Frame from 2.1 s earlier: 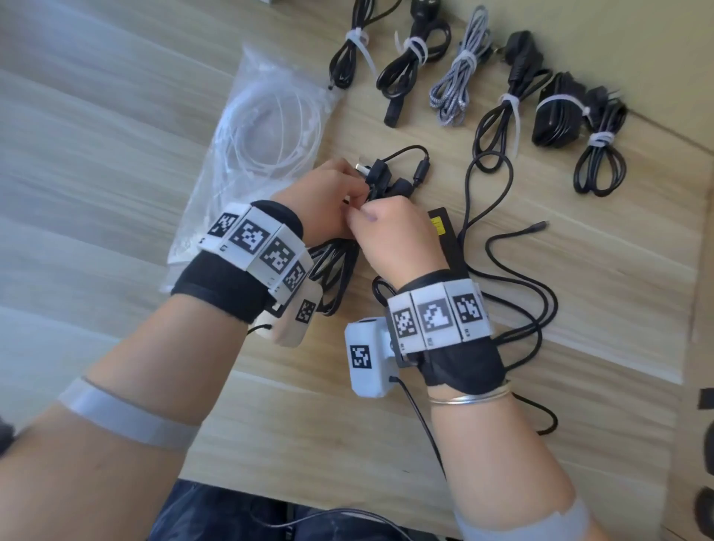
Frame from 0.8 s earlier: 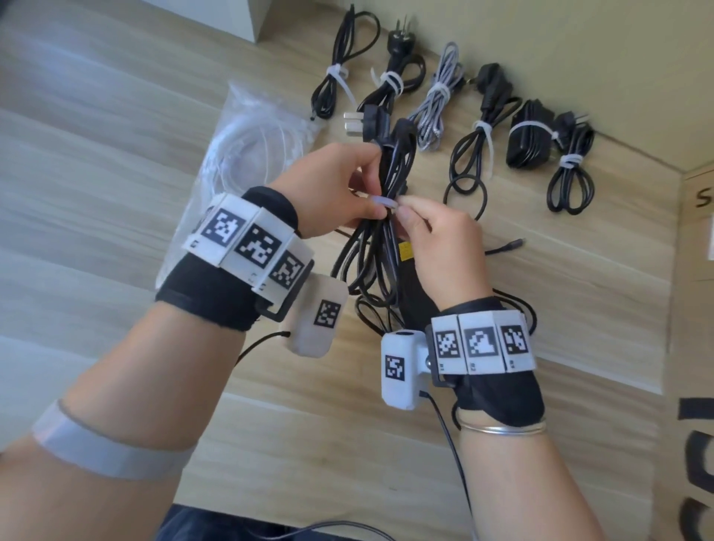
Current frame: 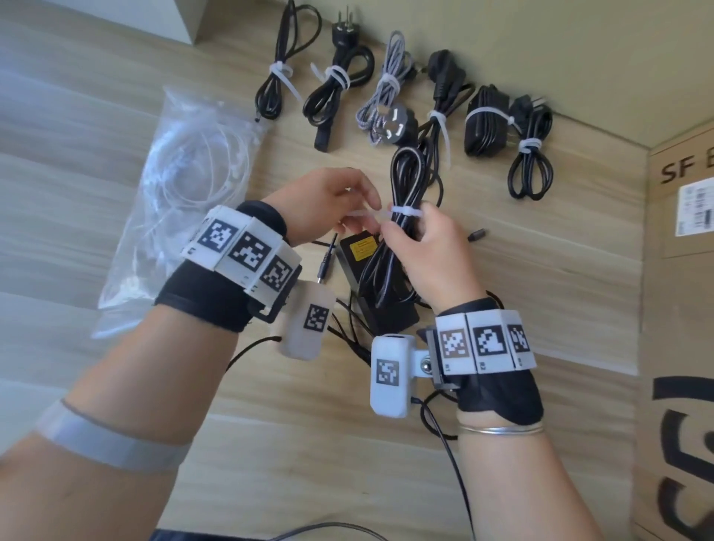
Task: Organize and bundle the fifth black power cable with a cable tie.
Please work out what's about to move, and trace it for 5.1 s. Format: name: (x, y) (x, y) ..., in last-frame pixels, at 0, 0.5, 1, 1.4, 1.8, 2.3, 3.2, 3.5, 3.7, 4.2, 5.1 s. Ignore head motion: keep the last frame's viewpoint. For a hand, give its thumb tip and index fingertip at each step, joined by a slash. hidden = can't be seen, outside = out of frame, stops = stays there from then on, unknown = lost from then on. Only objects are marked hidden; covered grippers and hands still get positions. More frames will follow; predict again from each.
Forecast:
black three-pin power cord with white tie: (402, 212) (425, 218) (427, 213) (434, 218) (440, 219) (452, 227) (482, 227) (492, 218) (488, 219) (481, 219) (467, 218)
left hand: (361, 193)/(379, 207) (407, 199)/(411, 202) (414, 189)/(410, 189) (424, 200)/(418, 198) (420, 187)/(423, 189) (452, 201)/(439, 209) (466, 207)/(463, 211) (469, 198)/(479, 205) (469, 197)/(473, 198) (473, 193)/(469, 197) (456, 207)/(447, 194)
right hand: (381, 218)/(393, 227) (394, 222)/(404, 230) (398, 220)/(408, 227) (402, 222)/(413, 225) (408, 222)/(416, 224) (421, 227)/(424, 221) (448, 221)/(448, 218) (455, 216)/(457, 206) (451, 218)/(453, 205) (440, 217)/(444, 205) (430, 225)/(434, 206)

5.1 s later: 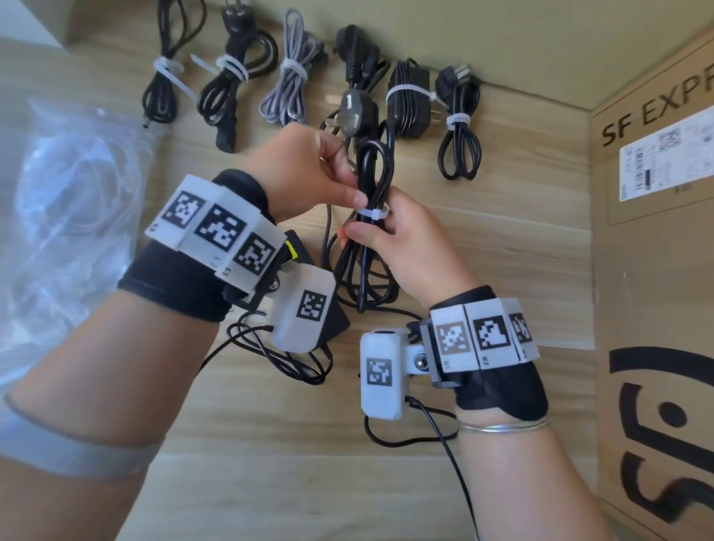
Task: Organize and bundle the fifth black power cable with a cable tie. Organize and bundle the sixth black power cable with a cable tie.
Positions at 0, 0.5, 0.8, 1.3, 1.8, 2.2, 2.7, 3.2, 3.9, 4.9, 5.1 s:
black three-pin power cord with white tie: (371, 213) (409, 202) (474, 193) (560, 142) (518, 134) (507, 134) stops
black cable with metal connector: (399, 312) (399, 312) (399, 312) (399, 312) (399, 312) (399, 312) (399, 312) (399, 312) (399, 312) (411, 306) (407, 286)
left hand: (367, 200)/(349, 188) (403, 188)/(393, 182) (478, 180)/(464, 171) (560, 140)/(559, 125) (523, 133)/(516, 128) (516, 129)/(514, 144) (513, 124)/(514, 114) (529, 125)/(540, 124) (442, 168)/(449, 165) (389, 216)/(387, 192) (362, 193)/(391, 203)
right hand: (341, 223)/(348, 201) (378, 210)/(386, 193) (440, 196)/(445, 181) (536, 151)/(527, 131) (503, 144)/(497, 133) (497, 137)/(496, 125) (495, 134)/(514, 116) (520, 130)/(525, 109) (446, 193)/(431, 182) (388, 267)/(375, 256) (412, 256)/(408, 249)

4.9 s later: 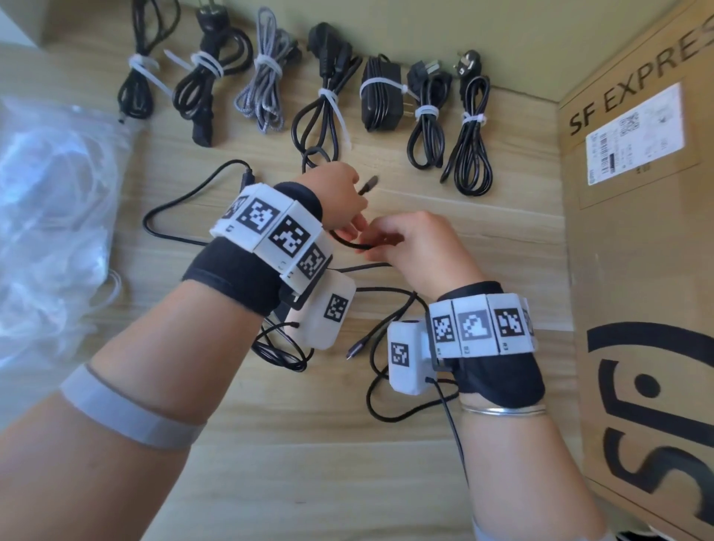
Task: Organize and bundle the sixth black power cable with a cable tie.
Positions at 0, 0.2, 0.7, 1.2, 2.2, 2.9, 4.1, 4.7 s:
black cable with metal connector: (390, 292) (386, 273) (394, 233) (377, 221) (382, 220) (371, 195) (357, 186) (359, 209)
left hand: (364, 201)/(362, 181) (335, 179)/(363, 187) (379, 165)/(374, 181) (374, 125)/(383, 156) (410, 214)/(384, 215) (380, 141)/(374, 169) (398, 145)/(374, 153) (388, 200)/(368, 215)
right hand: (364, 251)/(351, 241) (388, 241)/(383, 233) (392, 212)/(395, 207) (364, 212)/(370, 194) (414, 202)/(393, 198) (413, 209)/(394, 208) (341, 255)/(336, 225) (385, 214)/(375, 202)

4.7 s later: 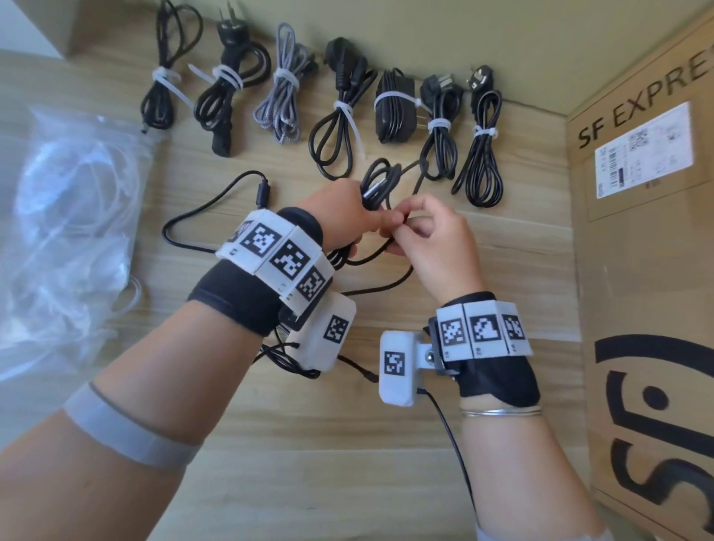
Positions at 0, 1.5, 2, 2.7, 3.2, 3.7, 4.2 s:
black cable with metal connector: (370, 218) (378, 201) (350, 184) (376, 228) (374, 227) (357, 195) (378, 218)
left hand: (404, 212)/(382, 226) (397, 193)/(405, 188) (390, 155)/(371, 169) (399, 233)/(397, 245) (406, 235)/(395, 236) (394, 179)/(374, 183) (416, 221)/(401, 217)
right hand: (400, 225)/(391, 213) (398, 175)/(402, 141) (382, 246)/(375, 238) (410, 229)/(402, 194) (408, 202)/(396, 207) (430, 174)/(412, 194) (403, 151)/(394, 134)

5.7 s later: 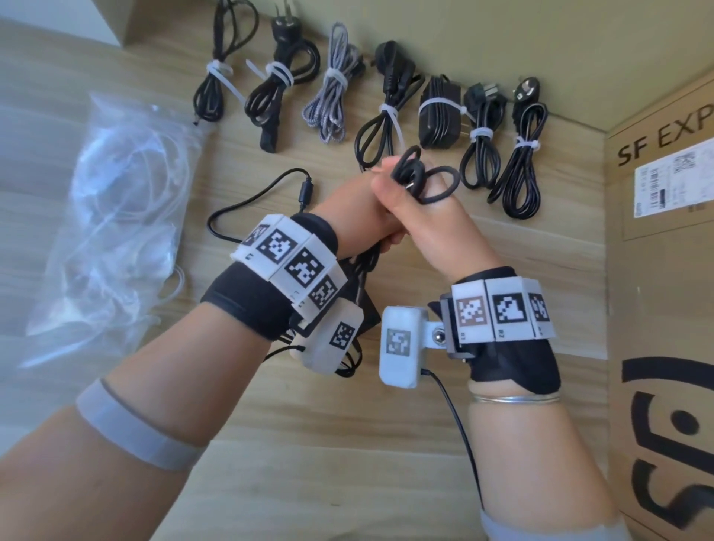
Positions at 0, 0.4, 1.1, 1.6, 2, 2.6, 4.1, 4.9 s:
black cable with metal connector: (396, 206) (376, 198) (197, 204) (129, 221) (136, 229) (142, 233) (201, 230) (223, 271)
white cable tie: hidden hidden hidden (170, 290) (170, 290) (170, 296) (251, 242) (215, 215)
left hand: (402, 213)/(407, 218) (380, 209)/(382, 204) (214, 204)/(210, 233) (161, 211)/(142, 245) (168, 220)/(150, 253) (173, 227)/(150, 263) (226, 222)/(211, 246) (228, 253)/(238, 219)
right hand: (371, 175)/(376, 171) (351, 161)/(325, 177) (191, 197)/(194, 211) (173, 262)/(178, 277) (174, 267)/(186, 276) (175, 273)/(170, 281) (258, 240)/(242, 253) (229, 228)/(224, 233)

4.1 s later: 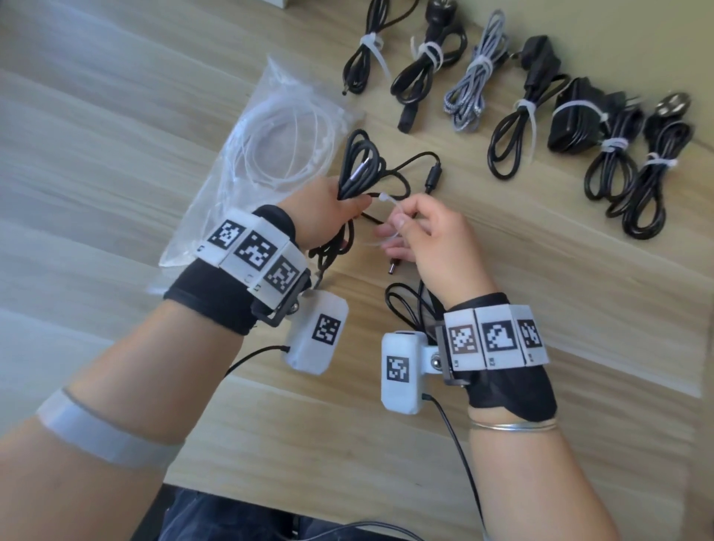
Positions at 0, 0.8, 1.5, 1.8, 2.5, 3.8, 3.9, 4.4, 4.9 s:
black cable with metal connector: (350, 199) (355, 242) (353, 253) (353, 253) (353, 253) (359, 256) (361, 258) (372, 262) (374, 257)
white cable tie: (395, 218) (365, 186) (368, 205) (365, 204) (361, 209) (375, 228) (384, 231) (376, 234) hidden
left hand: (369, 195)/(357, 215) (366, 225)/(372, 194) (344, 209)/(353, 230) (346, 203)/(344, 224) (351, 199)/(359, 210) (366, 232)/(355, 228) (366, 237)/(357, 232) (374, 236)/(367, 228) (372, 222)/(375, 221)
right hand: (395, 217)/(386, 227) (374, 201)/(367, 205) (372, 198)/(373, 220) (376, 207)/(369, 223) (363, 210)/(361, 227) (401, 216)/(390, 237) (432, 219)/(418, 239) (375, 224)/(374, 232) (379, 222)/(415, 249)

